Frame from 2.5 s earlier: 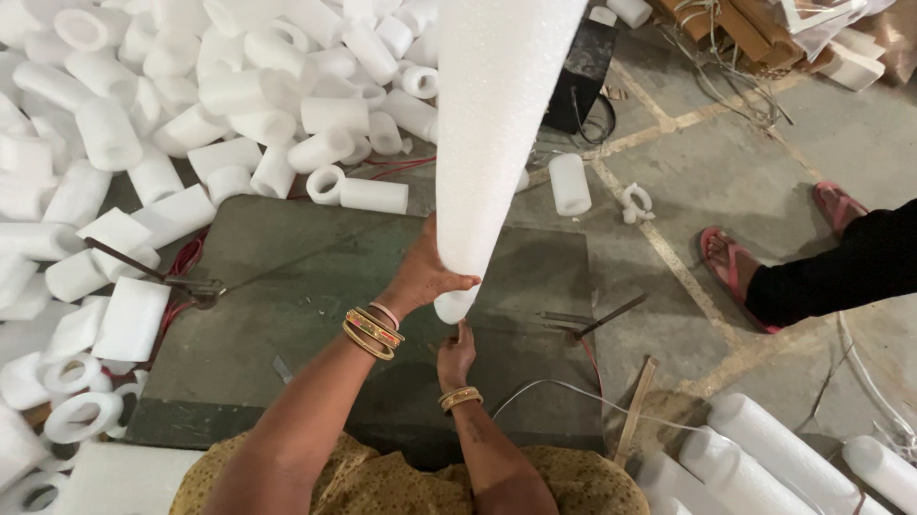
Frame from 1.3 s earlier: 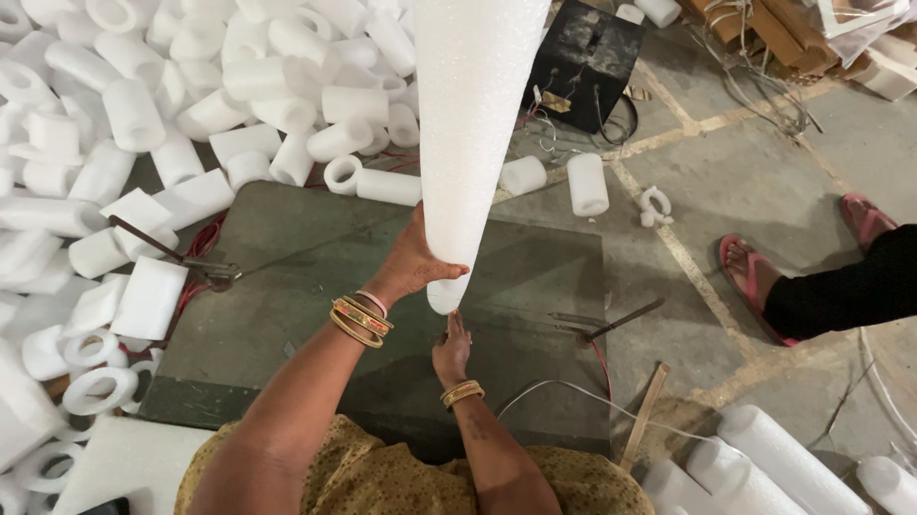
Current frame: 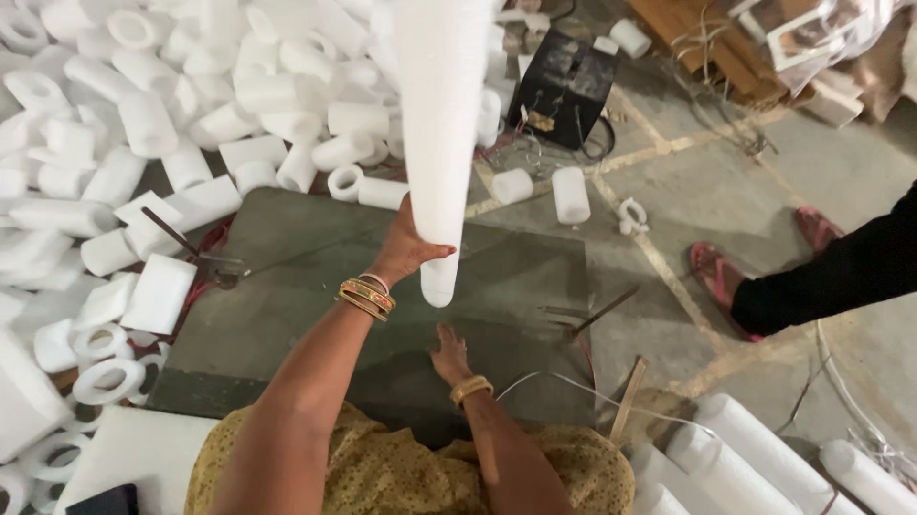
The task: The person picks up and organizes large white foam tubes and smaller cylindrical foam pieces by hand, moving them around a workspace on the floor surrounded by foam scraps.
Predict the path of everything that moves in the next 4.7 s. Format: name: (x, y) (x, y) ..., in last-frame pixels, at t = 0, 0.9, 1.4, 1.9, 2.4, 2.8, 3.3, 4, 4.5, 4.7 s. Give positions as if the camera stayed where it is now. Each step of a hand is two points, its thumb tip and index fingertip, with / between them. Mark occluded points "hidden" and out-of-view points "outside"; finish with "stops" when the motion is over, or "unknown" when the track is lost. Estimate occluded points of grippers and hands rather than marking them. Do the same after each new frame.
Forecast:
long white foam tube: (440, 129) (57, 266) (38, 285) (146, 161) (381, 178) (514, 165) (508, 154) (482, 143) (457, 147) (466, 149)
left hand: (453, 250)/(429, 188) (173, 282)/(199, 256) (240, 322)/(238, 299) (324, 340)/(310, 286) (425, 345)/(418, 303) (469, 343)/(454, 290) (481, 302)/(466, 262) (479, 270)/(457, 232) (480, 259)/(457, 222) (483, 257)/(457, 216)
right hand: (429, 345)/(438, 317) (421, 332)/(424, 271) (352, 275)/(366, 186) (379, 387)/(385, 307) (416, 376)/(447, 331) (424, 358)/(469, 330) (433, 338)/(476, 315) (428, 322)/(466, 301) (423, 316)/(459, 294) (423, 314)/(460, 293)

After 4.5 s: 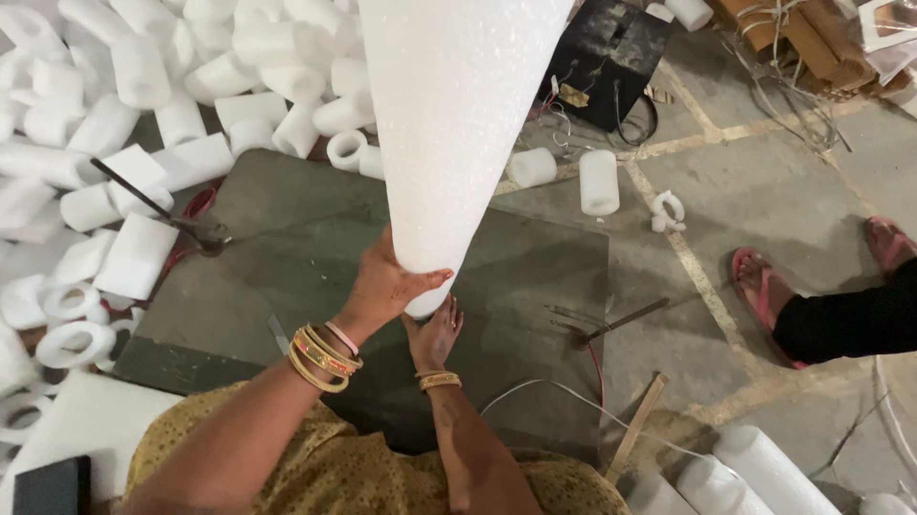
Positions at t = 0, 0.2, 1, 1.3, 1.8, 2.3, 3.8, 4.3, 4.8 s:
long white foam tube: (447, 129) (457, 131) (517, 128) (537, 129) (567, 136) (559, 131) (491, 124) (487, 108) (447, 103)
left hand: (447, 277)/(425, 227) (452, 273)/(427, 219) (480, 262)/(455, 208) (497, 261)/(472, 204) (522, 264)/(497, 203) (513, 259)/(486, 200) (466, 241)/(443, 184) (459, 244)/(441, 193) (447, 237)/(423, 188)
right hand: (404, 315)/(446, 294) (404, 313)/(448, 293) (429, 310)/(470, 296) (444, 309)/(482, 299) (463, 309)/(498, 305) (452, 319)/(484, 302) (419, 325)/(444, 295) (418, 333)/(435, 302) (406, 357)/(415, 332)

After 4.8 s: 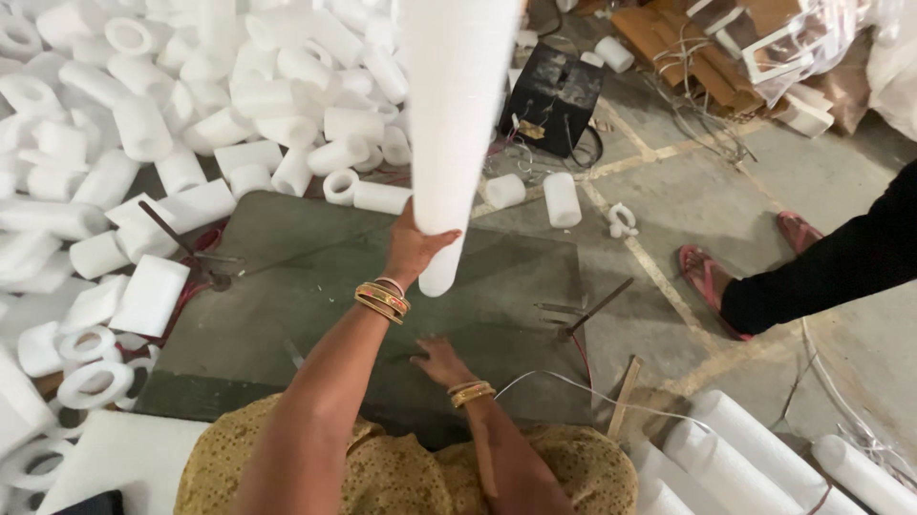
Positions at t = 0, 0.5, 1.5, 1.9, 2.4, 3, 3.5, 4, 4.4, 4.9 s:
long white foam tube: (453, 122) (184, 198) (69, 263) (225, 148) (504, 141) (579, 111) (536, 142) (514, 70) (464, 127) (527, 135)
left hand: (457, 231)/(433, 192) (299, 235)/(305, 218) (286, 330)/(286, 309) (358, 292)/(299, 247) (458, 337)/(435, 264) (469, 324)/(464, 257) (472, 300)/(462, 229) (458, 291)/(441, 221) (454, 293)/(430, 228) (487, 290)/(464, 224)
right hand: (411, 358)/(416, 336) (443, 288)/(475, 216) (364, 365)/(353, 290) (381, 362)/(406, 315) (413, 355)/(446, 329) (423, 337)/(445, 325) (422, 322)/(451, 314) (418, 323)/(432, 313) (412, 333)/(433, 323) (432, 326)/(455, 318)

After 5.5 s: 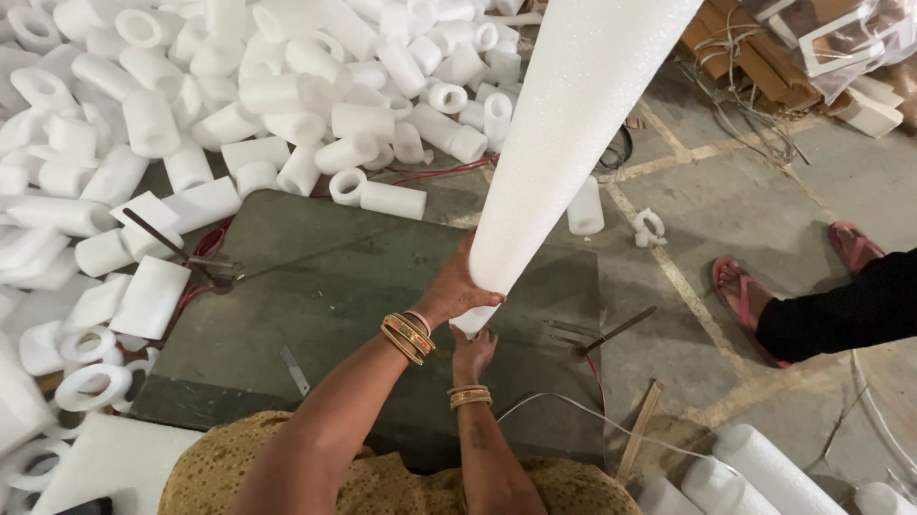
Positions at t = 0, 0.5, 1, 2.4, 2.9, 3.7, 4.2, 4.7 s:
long white foam tube: (562, 136) (582, 144) (555, 146) (458, 146) (424, 133) outside outside (396, 187)
left hand: (504, 303)/(489, 226) (519, 303)/(503, 225) (504, 299)/(489, 221) (454, 278)/(433, 205) (439, 262)/(411, 203) (157, 331)/(175, 310) (317, 383)/(308, 335) (416, 395)/(409, 327)
right hand: (452, 327)/(475, 322) (463, 328)/(485, 327) (463, 338)/(472, 322) (425, 348)/(434, 313) (419, 353)/(427, 319) (416, 274)/(442, 223) (344, 422)/(325, 320) (413, 397)/(446, 356)

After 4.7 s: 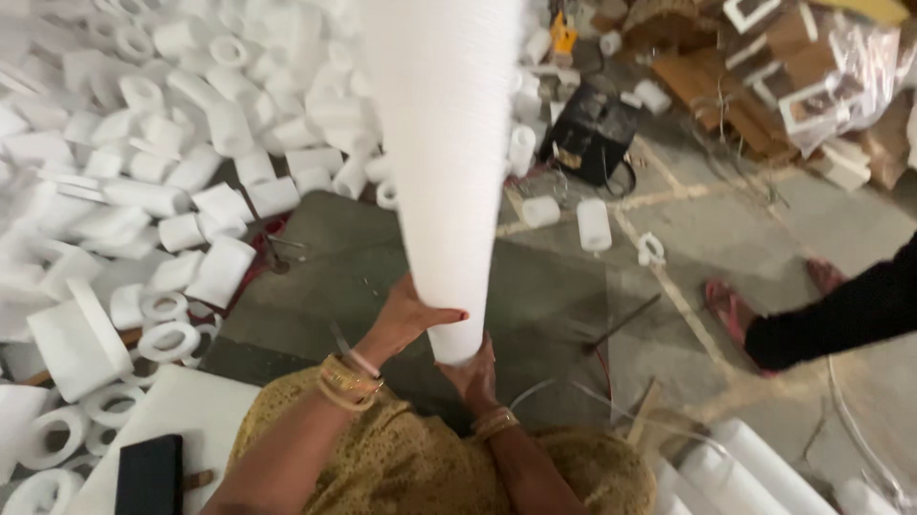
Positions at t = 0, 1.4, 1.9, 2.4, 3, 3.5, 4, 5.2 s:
long white foam tube: (447, 164) (537, 152) (491, 140) (493, 141) (526, 148) (569, 150) (567, 151) (496, 143)
left hand: (464, 314)/(456, 269) (503, 260)/(489, 223) (479, 249)/(466, 215) (485, 248)/(470, 216) (512, 247)/(499, 214) (539, 250)/(527, 218) (539, 250)/(524, 216) (502, 235)/(488, 202)
right hand: (443, 347)/(470, 320) (446, 308)/(483, 297) (423, 301)/(463, 291) (428, 302)/(467, 291) (452, 302)/(491, 292) (474, 303)/(511, 299) (475, 313)/(501, 305) (448, 316)/(470, 297)

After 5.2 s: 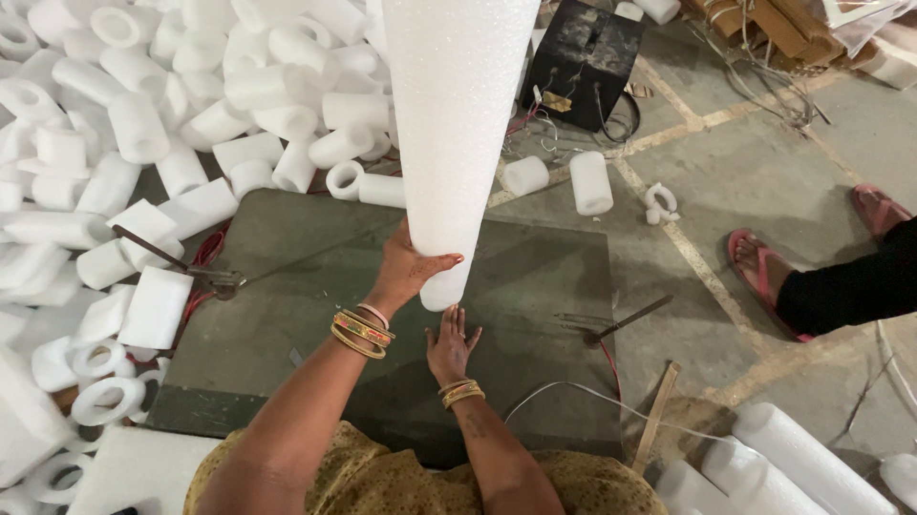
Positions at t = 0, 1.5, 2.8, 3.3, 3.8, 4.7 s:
long white foam tube: (453, 129) (26, 332) (499, 157) (582, 152) (572, 137) (492, 136)
left hand: (458, 259)/(439, 215) (151, 324)/(206, 292) (461, 368)/(432, 278) (483, 339)/(477, 252) (485, 318)/(472, 231) (456, 295)/(434, 215)
right hand: (429, 330)/(453, 305) (402, 317)/(412, 252) (431, 366)/(470, 338) (445, 344)/(480, 330) (441, 331)/(479, 318) (418, 320)/(451, 302)

